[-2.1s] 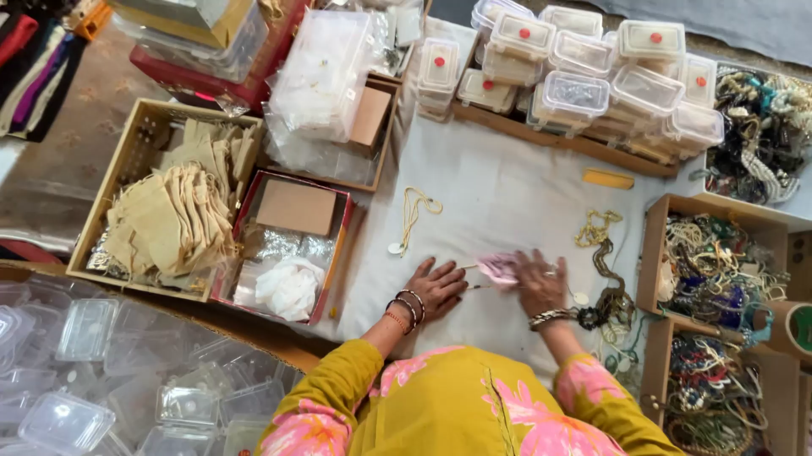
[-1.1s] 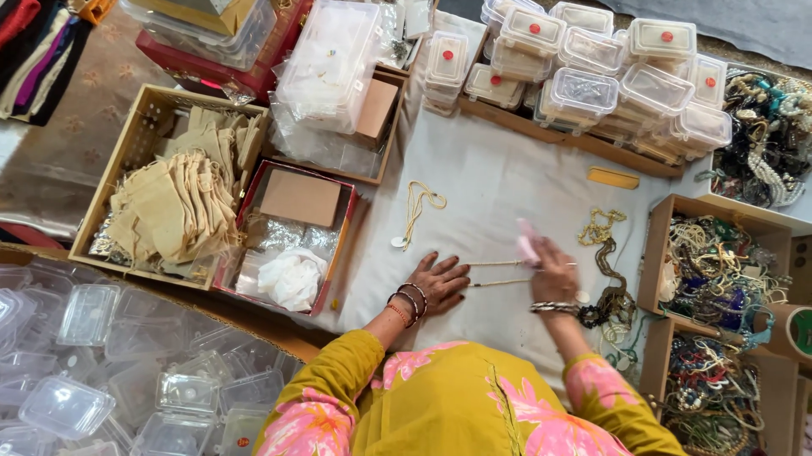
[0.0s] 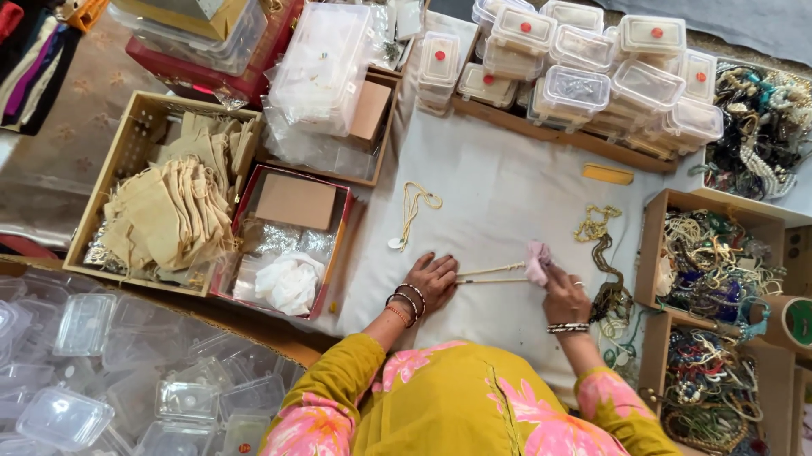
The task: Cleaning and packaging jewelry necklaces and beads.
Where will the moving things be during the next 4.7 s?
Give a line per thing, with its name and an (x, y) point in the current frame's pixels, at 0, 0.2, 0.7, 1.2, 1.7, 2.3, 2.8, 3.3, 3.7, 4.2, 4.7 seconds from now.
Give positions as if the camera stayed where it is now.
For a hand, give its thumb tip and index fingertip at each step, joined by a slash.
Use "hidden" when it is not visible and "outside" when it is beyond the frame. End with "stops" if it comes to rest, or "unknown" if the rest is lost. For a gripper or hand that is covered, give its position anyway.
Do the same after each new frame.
pink cloth: (538, 262) (521, 249) (521, 256) (498, 262) (464, 267) (560, 281) (549, 286) (549, 285) (547, 288) (548, 286) (479, 264)
cream beaded necklace with white tag: (495, 274) (491, 272) (492, 275) (533, 278) (525, 278) (514, 273) (514, 275) (512, 277) (528, 254) (505, 253) (510, 258)
left hand: (453, 287)/(452, 277) (460, 286)/(461, 274) (459, 280)/(463, 276) (459, 286)/(458, 276) (457, 283)/(455, 271) (464, 287)/(469, 279) (487, 278)/(485, 269) (483, 287)/(478, 276) (523, 231)/(515, 234) (472, 294)/(476, 285) (451, 301)/(457, 285)
right hand: (555, 283)/(547, 270) (531, 265)/(529, 259) (543, 271)/(534, 256) (520, 291)/(500, 271) (494, 286)/(486, 273) (567, 300)/(568, 297) (549, 313)/(553, 307) (550, 311)/(553, 303) (549, 314)/(552, 306) (549, 313)/(552, 304) (483, 294)/(480, 279)

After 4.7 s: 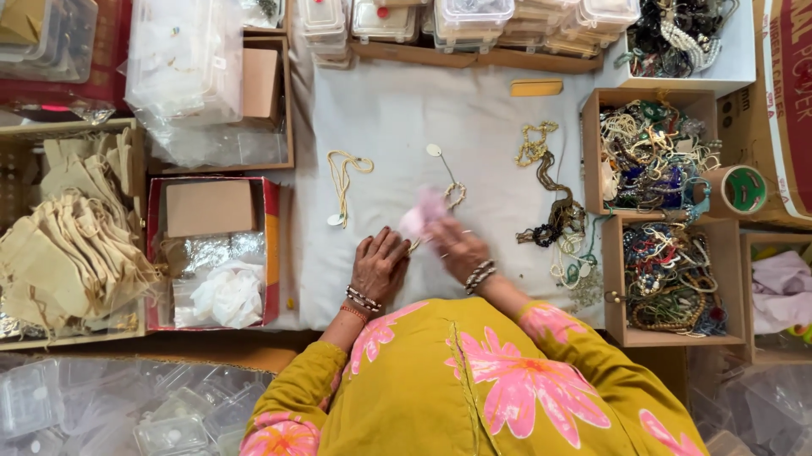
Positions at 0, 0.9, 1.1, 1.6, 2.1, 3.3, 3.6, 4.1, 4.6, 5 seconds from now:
pink cloth: (424, 213) (427, 209) (471, 182) (491, 193) (489, 206) (487, 212) (395, 226) (442, 168) (449, 163) (419, 200)
cream beaded necklace with white tag: (452, 198) (459, 198) (441, 217) (446, 207) (447, 206) (437, 193) (436, 185) (427, 220) (435, 218) (459, 190)
left hand: (405, 258)/(406, 241) (403, 248)/(395, 248) (403, 250)/(397, 249) (411, 242)/(407, 239) (408, 227)/(404, 225) (416, 272)/(422, 258) (418, 277)/(416, 255) (411, 268)/(417, 252) stops
right hand: (436, 241)/(429, 227) (452, 223)/(434, 213) (487, 200)/(488, 189) (497, 219)/(497, 207) (501, 229)/(501, 219) (496, 232)/(495, 213) (424, 252)/(406, 241) (453, 192)/(444, 183) (472, 194)/(453, 183) (450, 225)/(429, 216)

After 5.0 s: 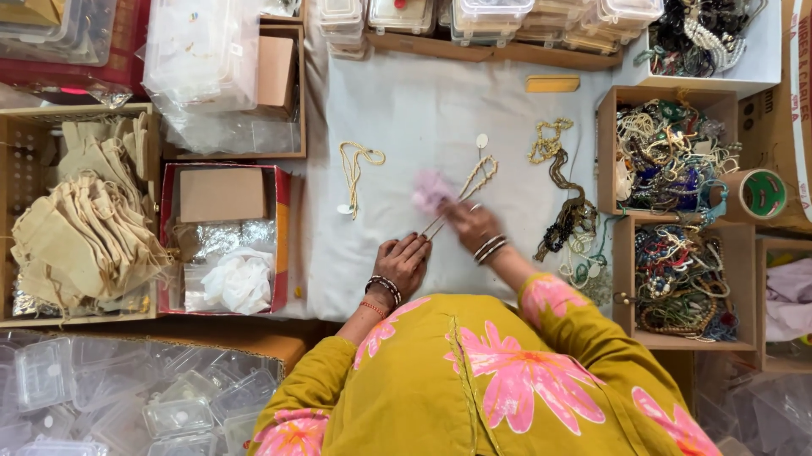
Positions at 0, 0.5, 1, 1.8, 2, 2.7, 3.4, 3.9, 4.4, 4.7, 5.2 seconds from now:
pink cloth: (431, 193) (415, 213) (451, 175) (418, 214) (467, 185) (464, 168) (466, 169) (486, 178) (524, 186) (468, 183) (515, 173)
cream beaded necklace with white tag: (472, 184) (470, 192) (469, 197) (471, 192) (451, 217) (450, 215) (450, 216) (452, 216) (462, 202) (442, 220) (452, 216)
right hand: (461, 219)/(440, 209) (442, 244)/(424, 236) (471, 208)/(449, 196) (451, 237)/(433, 223) (492, 204)/(477, 192) (486, 195)/(469, 182) (489, 198)/(471, 187) (503, 203)/(489, 195) (518, 217)/(517, 204) (476, 211)/(463, 196) (536, 181)/(529, 169)

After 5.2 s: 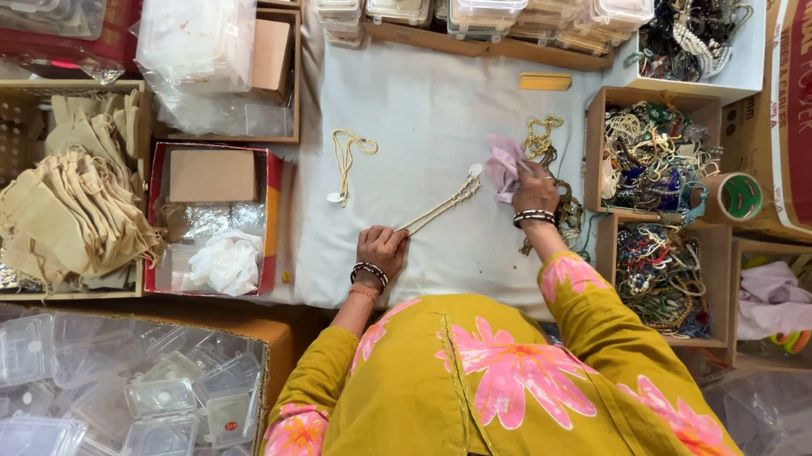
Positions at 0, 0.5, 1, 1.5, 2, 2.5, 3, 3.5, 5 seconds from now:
pink cloth: (504, 166) (541, 173) stops
cream beaded necklace with white tag: (440, 206) (435, 212) (459, 213) (457, 223) (455, 224) (443, 219) (449, 217) (462, 227) (471, 216)
left hand: (405, 237)/(405, 235) (404, 234)/(404, 229) (445, 230)/(447, 223) (442, 211)/(449, 209) (436, 204)/(441, 209) (391, 194)/(397, 195) (400, 205)/(407, 208) (452, 213)/(450, 230) (436, 225)/(432, 202)
right hand: (525, 176)/(518, 164) (469, 199)/(464, 189) (476, 203)/(468, 206) (472, 221)/(464, 224) (473, 220)/(462, 222) (485, 229)/(476, 225) (489, 212)/(478, 209) (483, 220)/(477, 213) (500, 207)/(492, 199)

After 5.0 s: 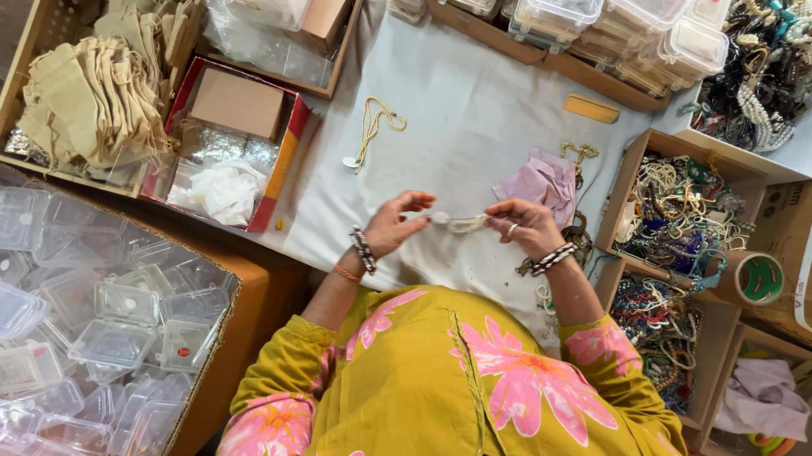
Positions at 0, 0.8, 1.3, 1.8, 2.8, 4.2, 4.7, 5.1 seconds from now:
cream beaded necklace with white tag: (464, 223) (438, 203) (458, 226) (439, 212) (435, 209) (440, 236) (449, 233) (450, 229)
left hand: (427, 220)/(430, 198) (378, 173)/(393, 186) (439, 203)/(460, 205) (410, 187)/(442, 180) (414, 203)/(443, 195) (439, 221)/(436, 237) (445, 217)/(445, 232) (457, 231)/(453, 227)
right hand: (495, 222)/(490, 212) (500, 211)/(495, 204) (461, 230)/(456, 224) (446, 230)/(442, 238) (455, 229)/(446, 227) (447, 243)/(443, 218) (452, 234)/(451, 226) (459, 231)/(459, 225)

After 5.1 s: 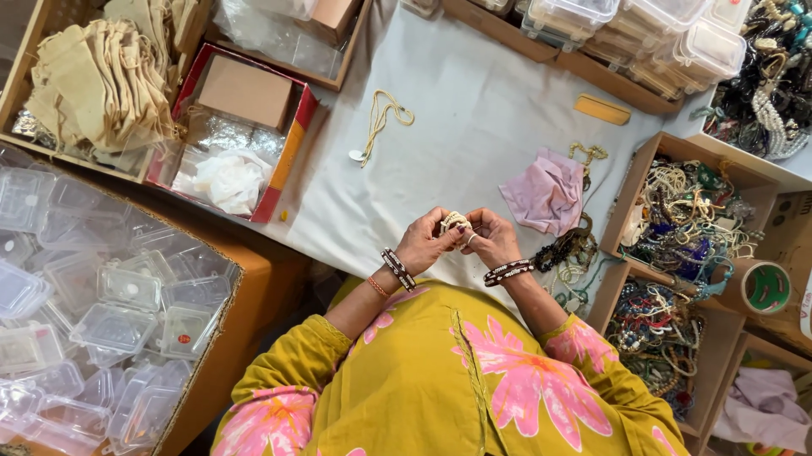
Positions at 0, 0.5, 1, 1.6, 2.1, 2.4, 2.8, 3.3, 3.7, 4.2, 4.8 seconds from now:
cream beaded necklace with white tag: (454, 225) (456, 220) (441, 213) (454, 227) (457, 231) (465, 229) (475, 233) stops
beige drawstring pouch: (74, 79) (74, 79) (74, 79) (74, 79) (74, 79) (74, 79) (74, 79) (67, 92) (81, 54) (412, 201) (410, 198)
left hand: (462, 227)/(457, 223) (452, 212)/(462, 214) (437, 209)/(442, 206) (446, 218)/(454, 221) (451, 223)/(445, 219) (400, 191)/(400, 182) (106, 110)/(109, 105) (108, 119)/(105, 114) (132, 58)/(138, 56) (397, 218)/(390, 217) (429, 198)/(420, 194)
right hand: (463, 228)/(462, 222) (481, 215)/(449, 225) (459, 235)/(457, 227) (458, 226)/(460, 200) (462, 232)/(455, 215) (470, 228)/(464, 214) (479, 232)/(474, 220) stops

